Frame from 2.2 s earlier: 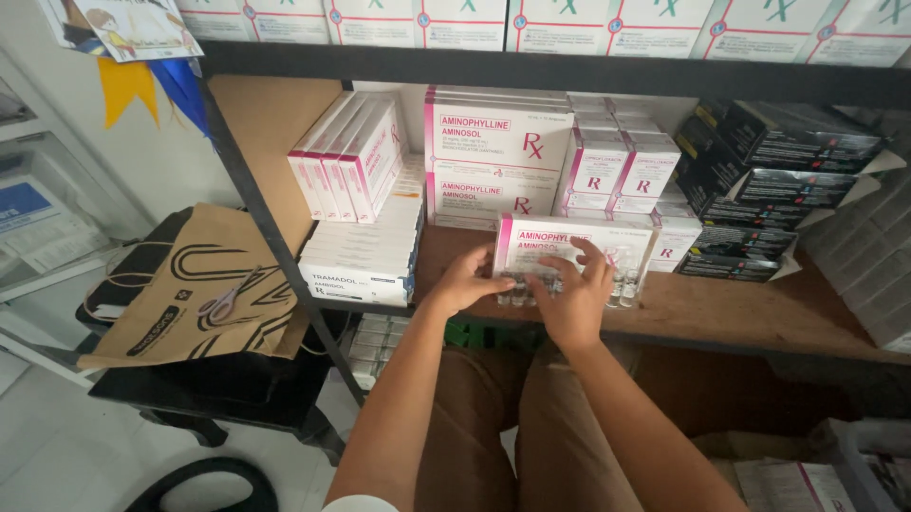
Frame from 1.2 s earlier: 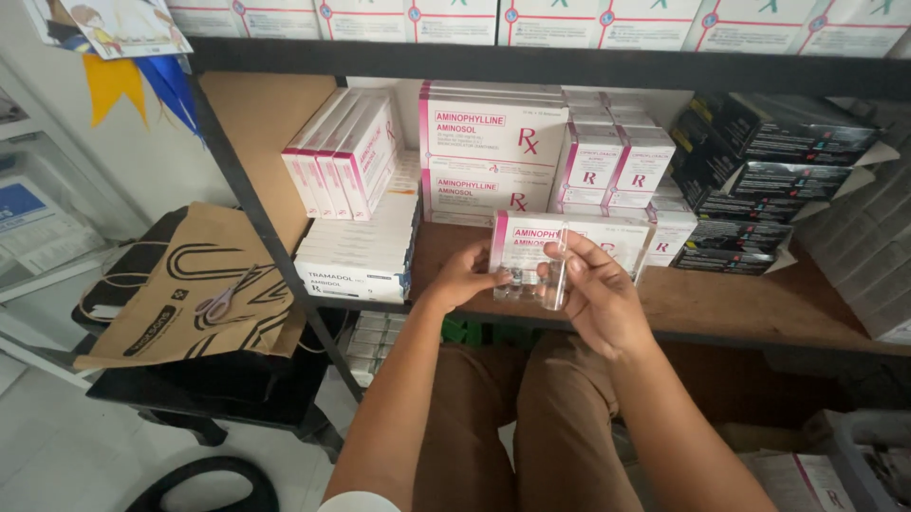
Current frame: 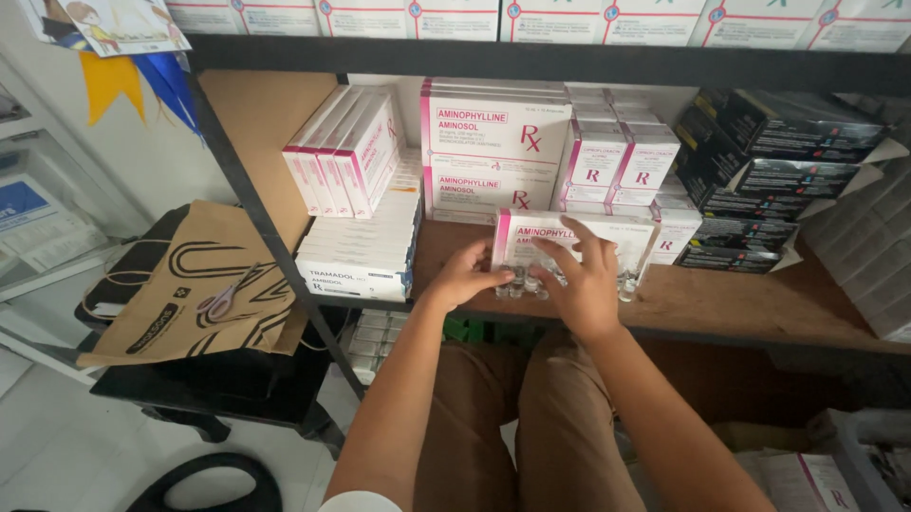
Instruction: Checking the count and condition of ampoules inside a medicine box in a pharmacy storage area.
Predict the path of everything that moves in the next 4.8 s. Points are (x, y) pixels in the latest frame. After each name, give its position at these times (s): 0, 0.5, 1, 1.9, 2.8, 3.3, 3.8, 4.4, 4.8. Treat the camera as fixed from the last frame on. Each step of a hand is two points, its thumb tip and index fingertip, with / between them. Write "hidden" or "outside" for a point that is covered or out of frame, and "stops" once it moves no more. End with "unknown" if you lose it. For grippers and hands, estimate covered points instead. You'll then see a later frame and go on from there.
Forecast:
clear glass ampoule: hidden hidden (568, 277) (568, 269) (555, 280) (545, 277) hidden hidden hidden
right hand: (534, 269)/(538, 239) (530, 277)/(539, 238) (555, 273)/(559, 259) (588, 251)/(583, 243) (571, 271)/(596, 218) (549, 268)/(557, 244) (542, 274)/(570, 249) (560, 269)/(571, 260) (612, 245)/(606, 238)

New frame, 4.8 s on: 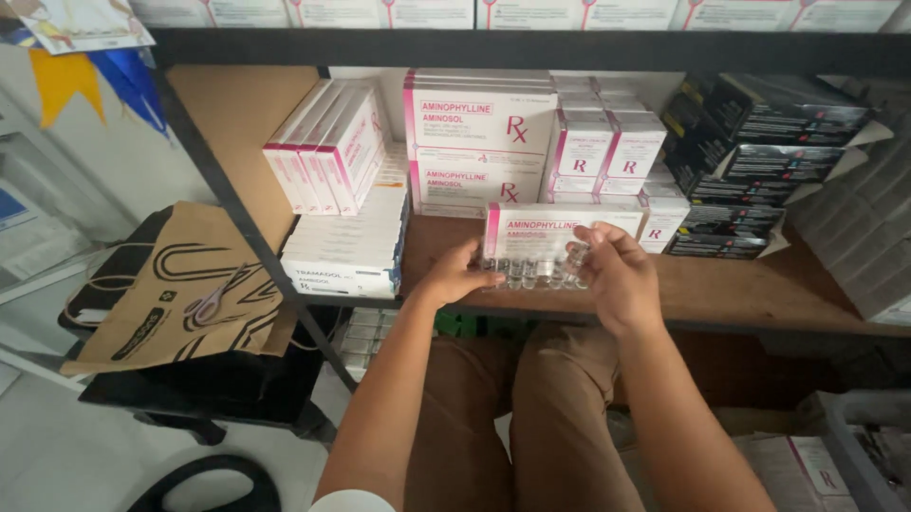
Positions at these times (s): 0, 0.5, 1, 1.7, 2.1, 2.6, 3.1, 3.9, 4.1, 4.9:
clear glass ampoule: (574, 259) (565, 275) (548, 278) (559, 265) hidden hidden hidden hidden hidden hidden
clear glass ampoule: hidden hidden hidden hidden hidden (583, 267) (585, 264) (571, 293) (566, 292) (584, 268)
right hand: (599, 236)/(593, 230) (577, 252)/(567, 241) (551, 261)/(563, 211) (541, 261)/(552, 237) (539, 268)/(551, 253) (556, 261)/(569, 250) (605, 238)/(593, 233) (601, 266)/(588, 257) (592, 265)/(581, 259) (562, 262)/(568, 244)

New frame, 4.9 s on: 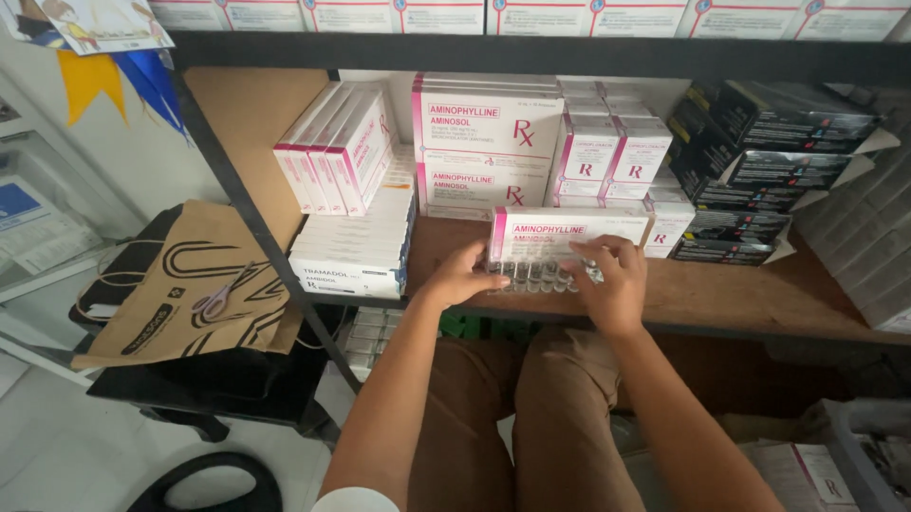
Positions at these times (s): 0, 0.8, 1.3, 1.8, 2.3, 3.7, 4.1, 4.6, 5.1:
clear glass ampoule: hidden (599, 273) (598, 278) (596, 267) (572, 284) (598, 271) hidden hidden hidden
clear glass ampoule: hidden hidden hidden hidden hidden hidden (609, 268) (591, 272) (575, 269)
right hand: (568, 264)/(576, 245) (578, 269)/(594, 250) (575, 274)/(593, 260) (615, 241)/(598, 227) (596, 263)/(589, 250) (572, 266)/(602, 237) (584, 262)/(598, 248) (606, 261)/(606, 251) (600, 242)/(596, 227)

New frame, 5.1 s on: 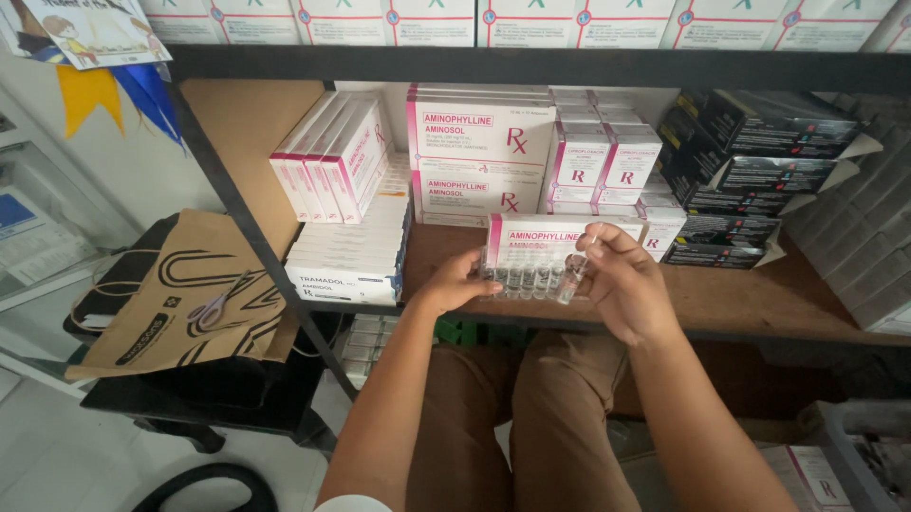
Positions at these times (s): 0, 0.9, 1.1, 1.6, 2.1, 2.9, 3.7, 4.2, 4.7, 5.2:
clear glass ampoule: (574, 274) (556, 278) (556, 275) (600, 263) hidden hidden hidden hidden hidden hidden
clear glass ampoule: hidden hidden hidden hidden (614, 271) (615, 278) (567, 292) (610, 274) (611, 281) hidden
right hand: (598, 248)/(593, 234) (569, 249)/(566, 238) (569, 248)/(567, 236) (598, 258)/(605, 242) (588, 266)/(607, 258) (629, 259)/(634, 253) (574, 262)/(568, 252) (629, 251)/(644, 216) (614, 261)/(623, 253) (607, 265)/(628, 264)

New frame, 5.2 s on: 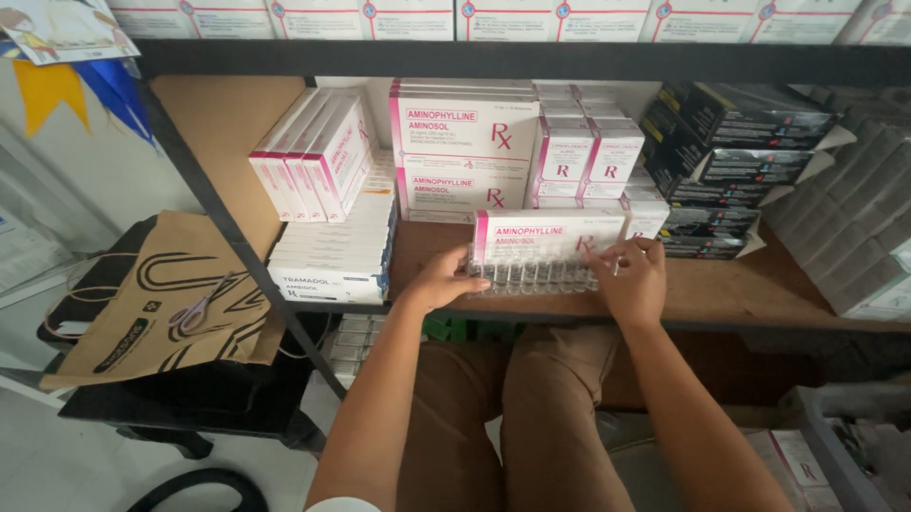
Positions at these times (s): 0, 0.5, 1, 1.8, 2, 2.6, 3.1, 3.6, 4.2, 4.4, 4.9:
white and pink Aminophylline box: (548, 245) (548, 244) (547, 245) (549, 247) (548, 246) (545, 244) (546, 243) (545, 244) (537, 243) (533, 241) (493, 236)
clear plastic ampoule tray: (535, 273) (535, 274) (533, 275) (535, 277) (534, 276) (534, 273) (535, 272) (535, 274) (599, 268) (634, 263) (640, 261)
clear glass ampoule: hidden (607, 261) (611, 272) (562, 276) (561, 275) (581, 254) (607, 256) hidden hidden hidden hidden
left hand: (486, 285)/(486, 254) (485, 285)/(483, 253) (484, 286)/(481, 253) (487, 288)/(484, 252) (488, 287)/(484, 250) (487, 285)/(485, 252) (487, 285)/(484, 253) (487, 285)/(478, 249) (469, 250)/(474, 248) (466, 247)/(472, 245) (428, 227)/(435, 220)
right hand: (589, 258)/(610, 256) (597, 256)/(613, 250) (626, 257)/(632, 251) (585, 238)/(568, 237) (581, 236)/(564, 237) (592, 243)/(600, 229) (606, 250)/(617, 234) (587, 275)/(592, 257) (659, 271)/(659, 252) (694, 269)/(696, 255) (699, 269)/(705, 257)

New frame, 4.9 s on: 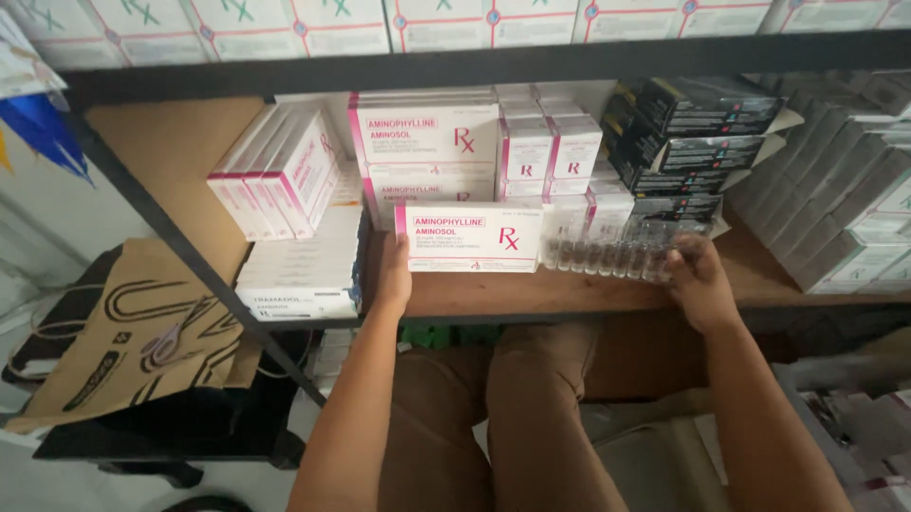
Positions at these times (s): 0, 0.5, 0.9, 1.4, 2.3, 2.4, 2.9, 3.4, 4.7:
white and pink Aminophylline box: (468, 238) (469, 240) (480, 228) (464, 251) stops
clear plastic ampoule tray: (615, 252) (609, 258) (612, 252) (615, 251) (619, 248) (619, 247) (613, 253) (599, 265) hidden
left hand: (402, 234)/(410, 226) (417, 243)/(405, 223) (517, 219)/(504, 169) (544, 230)/(525, 208) (543, 206)/(538, 214) (544, 206)/(537, 215) (548, 204)/(540, 214) (551, 244)/(538, 206) (495, 261)/(494, 221)
right hand: (671, 255)/(677, 243) (667, 260)/(671, 247) (674, 257)/(680, 245) (678, 256)/(682, 243) (682, 255)/(685, 242) (681, 256)/(684, 243) (674, 260)/(680, 245) (649, 271)/(650, 257) (538, 286)/(549, 257)

